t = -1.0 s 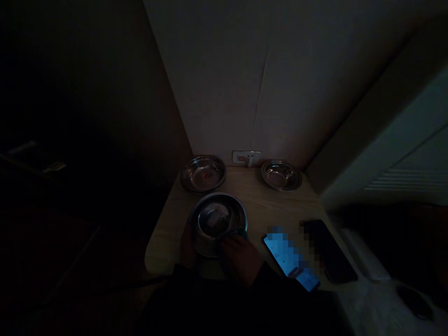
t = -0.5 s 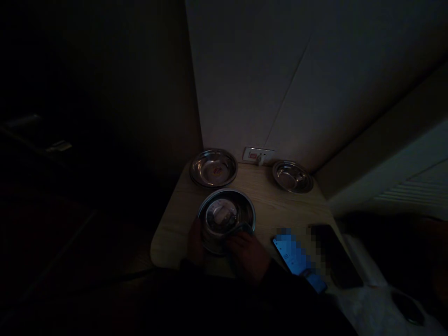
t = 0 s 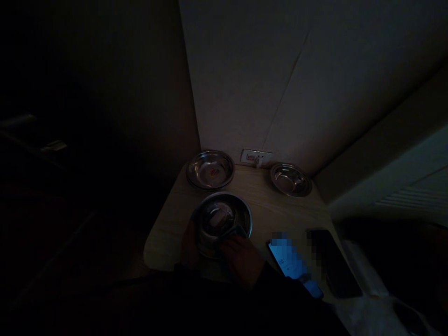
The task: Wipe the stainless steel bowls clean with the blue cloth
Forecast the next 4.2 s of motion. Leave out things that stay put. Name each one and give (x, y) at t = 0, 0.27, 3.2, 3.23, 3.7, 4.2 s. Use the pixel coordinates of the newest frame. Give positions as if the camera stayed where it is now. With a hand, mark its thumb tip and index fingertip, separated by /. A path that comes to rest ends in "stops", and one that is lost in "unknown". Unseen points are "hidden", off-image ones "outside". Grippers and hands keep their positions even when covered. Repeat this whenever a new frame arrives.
blue cloth: (232, 238) (231, 239) (214, 245) (213, 244) (220, 237) (230, 235)
right hand: (223, 254)/(216, 249) (224, 255)/(216, 248) (218, 249)/(211, 245) (215, 251)/(206, 245) (214, 257)/(208, 253) (224, 256)/(216, 249)

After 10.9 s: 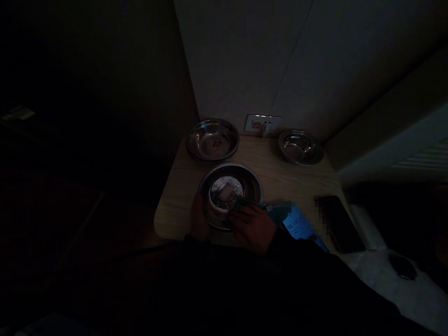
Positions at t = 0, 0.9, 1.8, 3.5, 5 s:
blue cloth: (244, 207) (226, 206) (239, 208) (216, 212) (237, 209)
right hand: (231, 228)/(227, 221) (224, 227)/(218, 216) (228, 228)/(224, 221) (217, 223)/(209, 210) (223, 229)/(218, 218)

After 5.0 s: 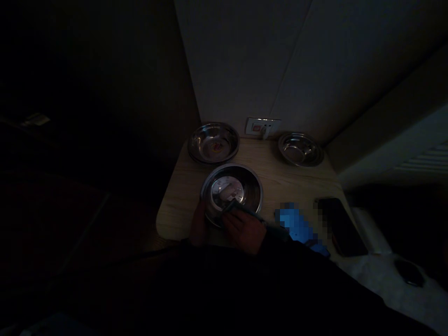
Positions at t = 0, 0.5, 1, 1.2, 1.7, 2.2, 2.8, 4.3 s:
blue cloth: (237, 211) (248, 208) (227, 208) (227, 208) (231, 208) (218, 208) (227, 208) (248, 207)
right hand: (223, 230)/(219, 219) (241, 231)/(234, 219) (223, 227)/(217, 218) (223, 226)/(218, 218) (226, 229)/(223, 220) (216, 224)/(209, 211) (220, 229)/(215, 213) (239, 228)/(230, 223)

